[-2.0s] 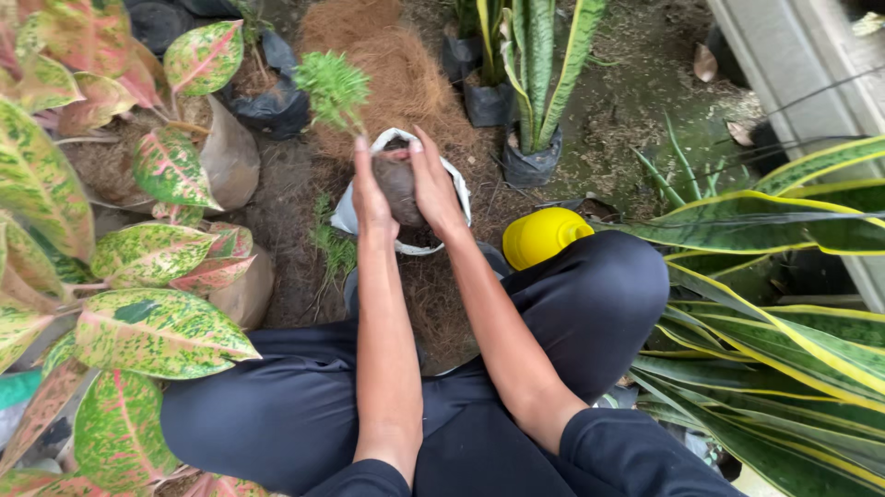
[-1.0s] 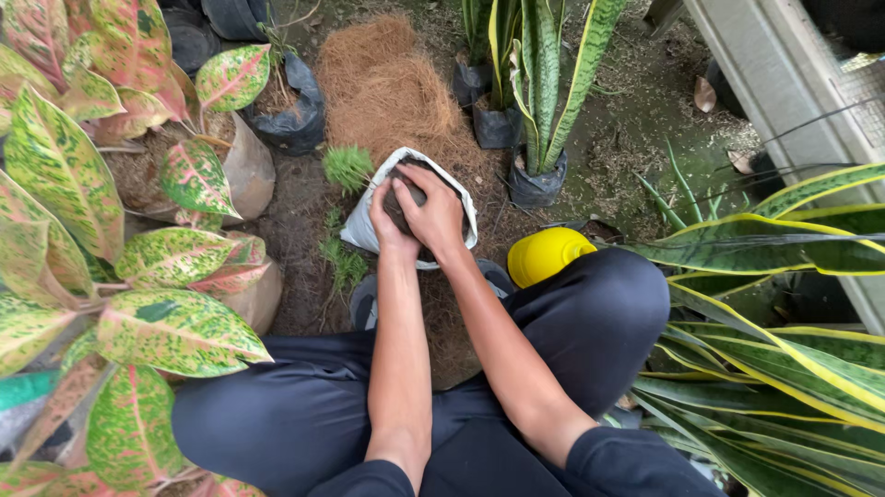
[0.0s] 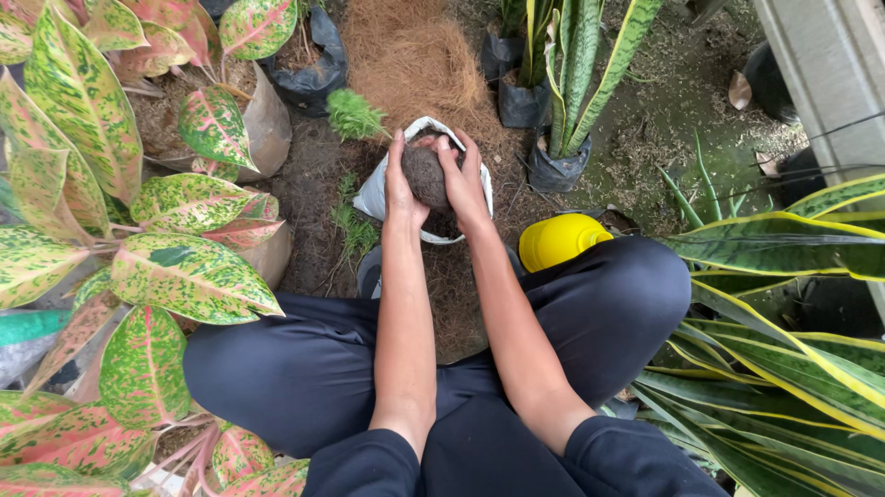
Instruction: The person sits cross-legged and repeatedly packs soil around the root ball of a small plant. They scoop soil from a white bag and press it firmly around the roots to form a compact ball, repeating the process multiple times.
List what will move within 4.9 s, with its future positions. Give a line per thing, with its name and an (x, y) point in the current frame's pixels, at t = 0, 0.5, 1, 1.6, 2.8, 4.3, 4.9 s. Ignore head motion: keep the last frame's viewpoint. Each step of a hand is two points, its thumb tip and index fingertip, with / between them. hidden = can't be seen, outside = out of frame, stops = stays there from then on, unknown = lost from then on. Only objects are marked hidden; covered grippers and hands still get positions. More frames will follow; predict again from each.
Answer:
small green plant with soil root ball: (425, 173) (429, 169) (434, 166) (430, 167) (439, 159) (443, 159) (445, 163)
left hand: (394, 132)/(427, 140) (412, 140)/(426, 148) (424, 128)/(414, 127) (399, 145)/(424, 140) (412, 146)/(428, 119) (405, 145)/(408, 109) (394, 155)/(417, 109)
right hand: (444, 142)/(457, 132) (437, 142)/(434, 138) (456, 138)/(431, 147) (447, 139)/(435, 125) (441, 140)/(434, 124) (454, 139)/(439, 123) (466, 137)/(446, 124)

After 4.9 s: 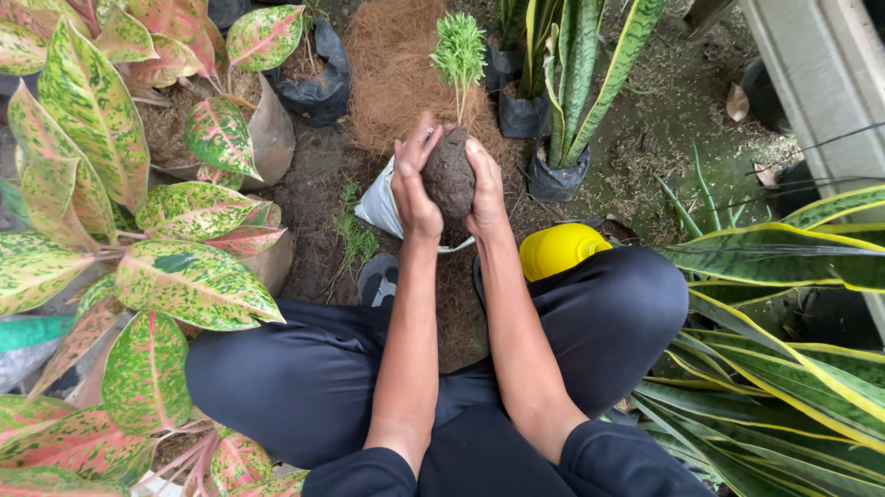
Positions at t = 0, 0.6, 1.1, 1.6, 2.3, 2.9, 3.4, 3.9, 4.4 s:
left hand: (400, 162)/(424, 118) (420, 171)/(418, 114) (418, 181)/(407, 123) (425, 166)/(442, 130) (441, 158)/(433, 128) (416, 163)/(421, 122) (443, 155)/(428, 126) (432, 152)/(435, 131) (425, 148)/(430, 127)
right hand: (472, 146)/(451, 133) (479, 140)/(453, 133) (479, 143)/(454, 134) (466, 143)/(450, 139) (456, 150)/(451, 133) (448, 153)/(450, 129) (458, 148)/(440, 137) (456, 152)/(440, 138) (452, 154)/(438, 140)

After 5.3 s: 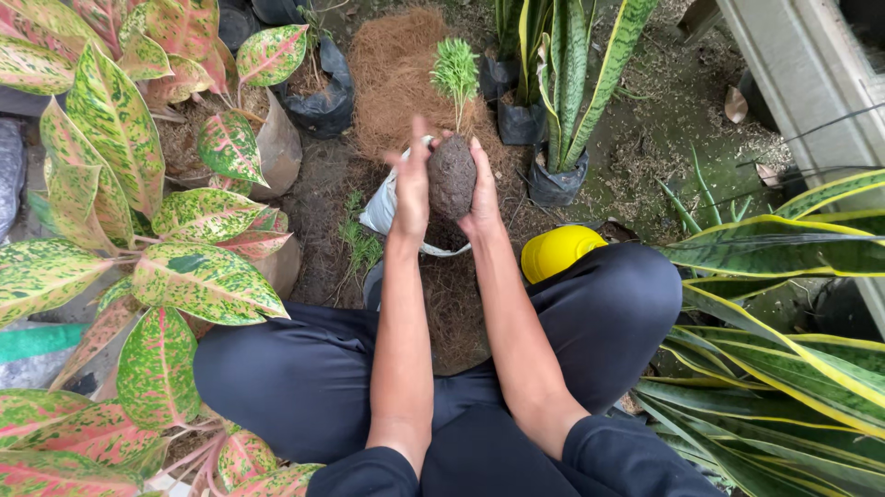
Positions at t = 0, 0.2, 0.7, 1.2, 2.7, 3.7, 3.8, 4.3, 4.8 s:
small green plant with soil root ball: (451, 175) (450, 175) (453, 182) (452, 182) (467, 176) (458, 170) (457, 165) (469, 156) (463, 164)
left hand: (397, 151)/(421, 110) (405, 155)/(436, 140) (410, 157)/(435, 149) (435, 158)/(418, 136) (458, 220)/(429, 184) (428, 179)/(427, 180) (421, 177)/(421, 176) (440, 176)/(442, 171) (386, 170)/(411, 156)
right hand: (479, 142)/(446, 135) (480, 144)/(446, 132) (482, 147)/(440, 150) (471, 149)/(442, 157) (511, 149)/(463, 147) (488, 140)/(453, 141) (488, 136)/(453, 136) (500, 126)/(461, 130) (490, 130)/(458, 141)

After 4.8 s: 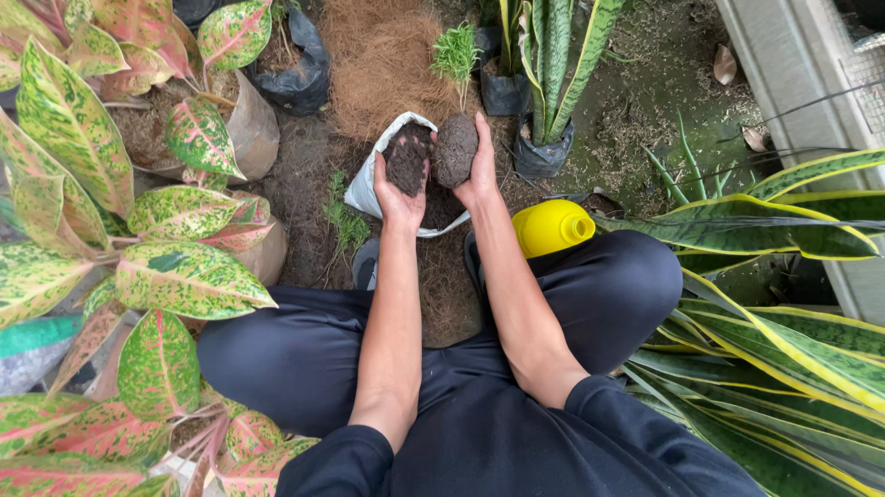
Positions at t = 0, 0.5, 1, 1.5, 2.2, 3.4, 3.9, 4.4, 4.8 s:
left hand: (375, 154)/(400, 139) (407, 145)/(417, 128) (414, 150)/(407, 122) (446, 153)/(437, 127) (440, 142)/(432, 122) (439, 143)/(441, 119) (436, 141)/(434, 117) (445, 148)/(443, 125) (454, 154)/(452, 127)
right hand: (481, 114)/(448, 125) (461, 122)/(439, 132) (467, 127)/(442, 137) (461, 134)/(440, 142) (459, 135)/(439, 140) (464, 129)/(444, 136) stops

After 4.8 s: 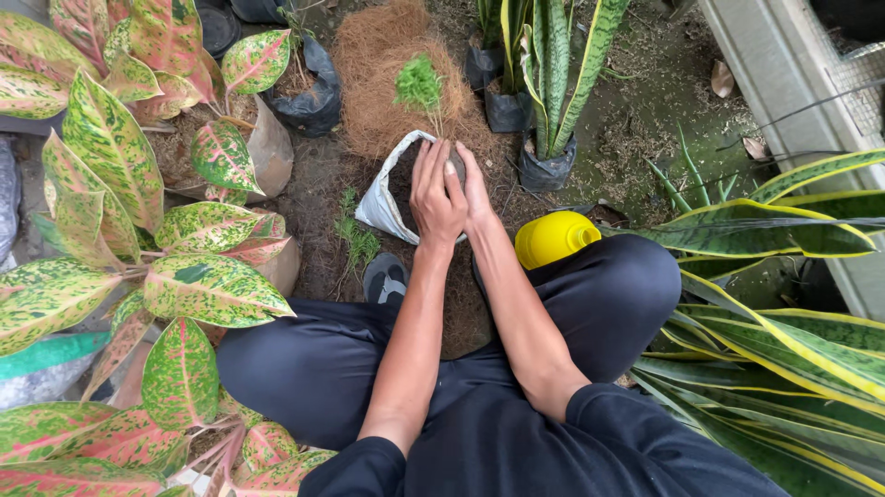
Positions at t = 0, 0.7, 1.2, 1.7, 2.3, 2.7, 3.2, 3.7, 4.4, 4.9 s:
small green plant with soil root ball: (448, 175) (436, 171) (432, 175) (420, 183) (438, 186) (431, 185) stops
left hand: (447, 166)/(444, 140) (420, 152)/(422, 123) (392, 145)/(406, 122) (379, 160)/(407, 154) (417, 160)/(416, 150) (391, 157)/(398, 148) (412, 155)/(410, 149) (396, 154)/(409, 152) (379, 156)/(418, 154) (376, 158)/(389, 154)
right hand: (460, 146)/(440, 148) (453, 138)/(421, 146) (452, 136)/(420, 142) (444, 143)/(431, 154) (454, 155)/(424, 163) (454, 152)/(425, 158) (451, 153)/(424, 161) (447, 160)/(433, 171) (455, 142)/(414, 150) (444, 151)/(418, 159)

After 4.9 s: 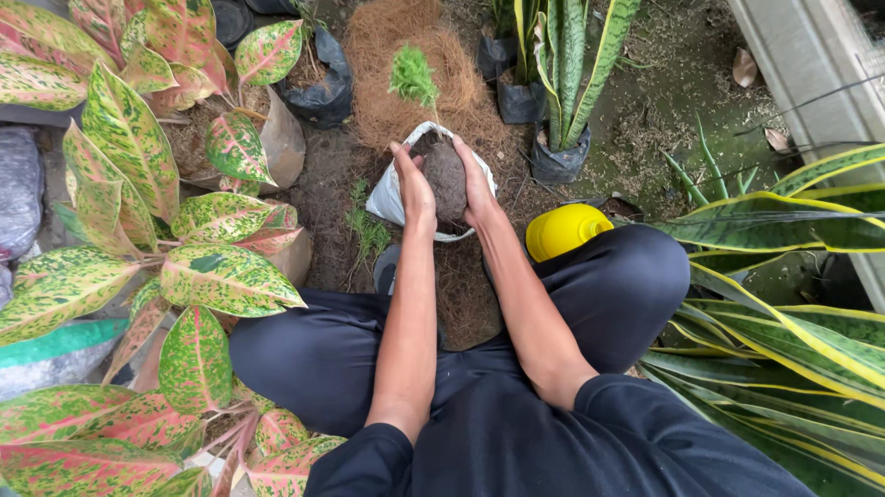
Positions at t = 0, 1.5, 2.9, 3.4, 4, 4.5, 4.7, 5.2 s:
small green plant with soil root ball: (442, 177) (451, 171) (456, 168) (461, 168) (458, 167) (459, 164) (459, 173) (461, 175)
left hand: (392, 148)/(406, 145) (369, 166)/(384, 135) (424, 157)/(437, 121) (431, 158)/(440, 122) (417, 156)/(440, 128) (443, 157)/(450, 121) (446, 154)/(455, 125) (443, 153)/(448, 124)
right hand: (459, 142)/(434, 150) (480, 135)/(445, 141) (470, 131)/(447, 140) (472, 133)/(451, 137) (484, 127)/(447, 138) (473, 130)/(455, 139) (469, 133)/(454, 142) (468, 135)/(453, 146)

